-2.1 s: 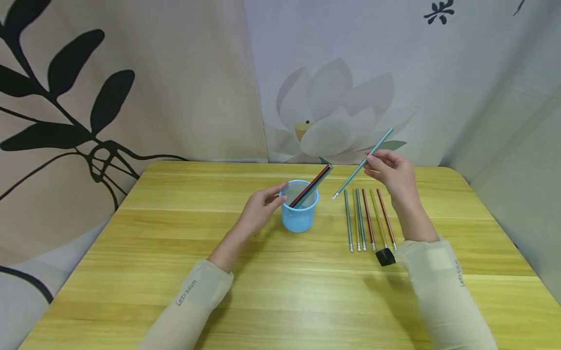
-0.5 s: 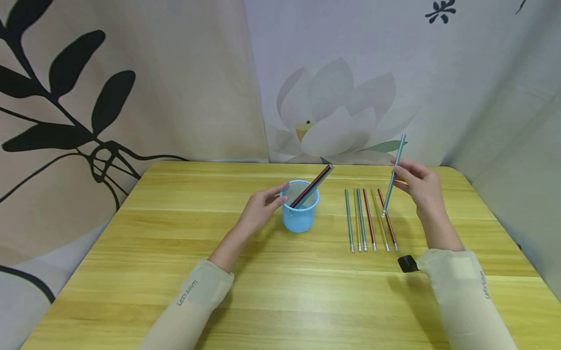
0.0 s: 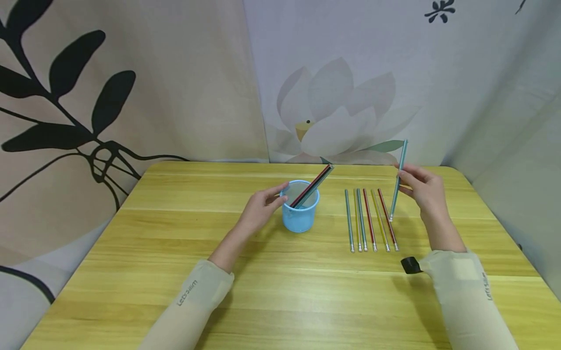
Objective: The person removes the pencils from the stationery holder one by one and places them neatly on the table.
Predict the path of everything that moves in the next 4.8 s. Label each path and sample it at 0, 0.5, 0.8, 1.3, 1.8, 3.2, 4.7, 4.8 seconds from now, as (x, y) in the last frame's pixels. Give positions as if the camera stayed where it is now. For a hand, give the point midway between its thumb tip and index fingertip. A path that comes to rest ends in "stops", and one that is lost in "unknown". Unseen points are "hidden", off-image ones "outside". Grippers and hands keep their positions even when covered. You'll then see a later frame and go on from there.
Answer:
teal pencil: (399, 181) (401, 187) (403, 192) (403, 196) (404, 201) (405, 209) (401, 215) (401, 216)
right hand: (393, 169) (395, 174) (395, 178) (395, 182) (394, 186) (394, 193) (391, 201) (391, 201)

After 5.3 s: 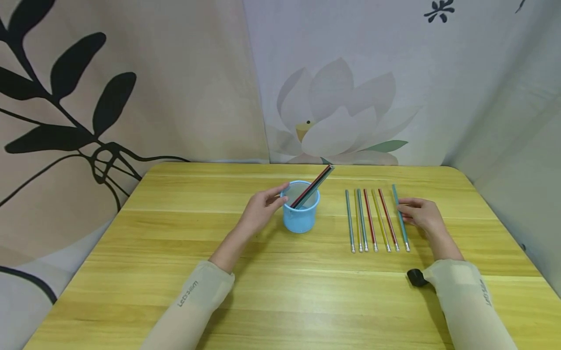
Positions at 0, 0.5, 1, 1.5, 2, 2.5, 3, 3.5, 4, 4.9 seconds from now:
right hand: (391, 204) (389, 205) (391, 203) (384, 197) (368, 189) (353, 185) (338, 183) (324, 181) (316, 183) (320, 180)

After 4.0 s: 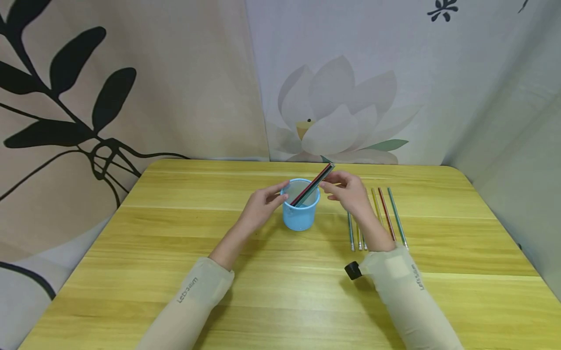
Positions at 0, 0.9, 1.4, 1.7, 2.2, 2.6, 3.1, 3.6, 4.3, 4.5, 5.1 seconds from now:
teal pencil: (316, 187) (317, 185) (323, 181) (329, 176) (337, 173) (346, 168) (360, 163) (374, 165) (393, 172) (398, 177) (408, 183)
right hand: (317, 181) (320, 178) (329, 171) (335, 168) (343, 162) (355, 156) (368, 150) (381, 150) (394, 153) (396, 154) (402, 159)

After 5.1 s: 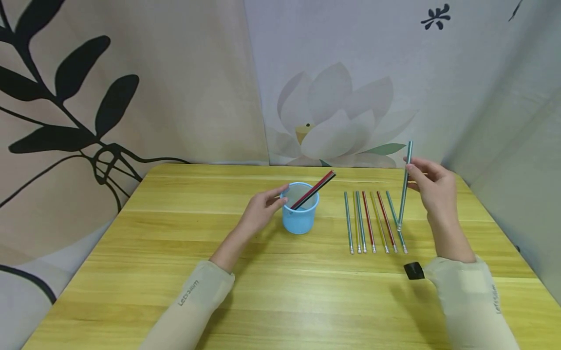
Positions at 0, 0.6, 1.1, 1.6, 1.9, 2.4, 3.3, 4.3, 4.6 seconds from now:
teal pencil: (405, 186) (411, 195) (412, 202) (413, 207) (413, 210) (411, 213) (409, 218) (407, 222) (407, 223)
right hand: (399, 162) (405, 172) (405, 179) (405, 185) (404, 188) (403, 191) (400, 197) (398, 204) (397, 204)

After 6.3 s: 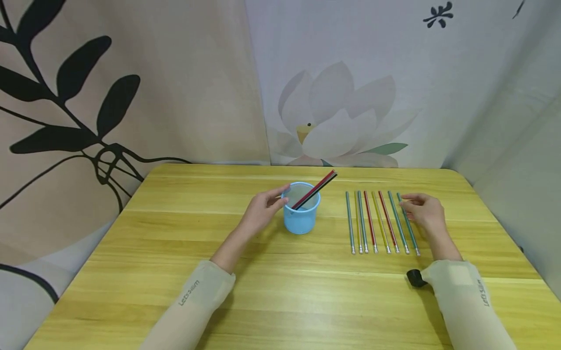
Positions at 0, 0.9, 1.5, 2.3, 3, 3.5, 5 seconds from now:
black pencil: (316, 193) (316, 193) (316, 193) (316, 193) (316, 193) (317, 192) (333, 181)
right hand: (395, 200) (376, 192) (362, 188) (341, 185) (326, 185) (320, 187) (340, 169)

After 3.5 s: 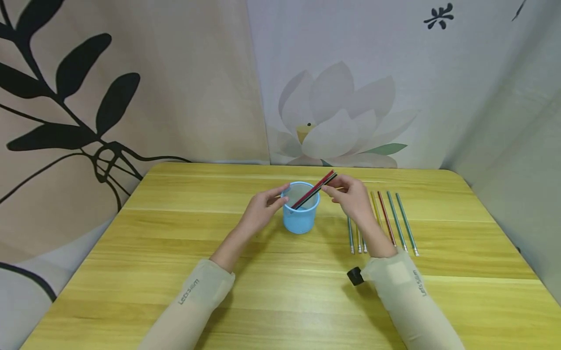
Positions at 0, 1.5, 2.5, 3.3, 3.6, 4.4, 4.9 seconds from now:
black pencil: (316, 192) (333, 180) (359, 168) (393, 176) (409, 186) (426, 203) (425, 215)
right hand: (320, 187) (340, 169) (369, 155) (397, 157) (407, 162) (418, 178) (417, 193)

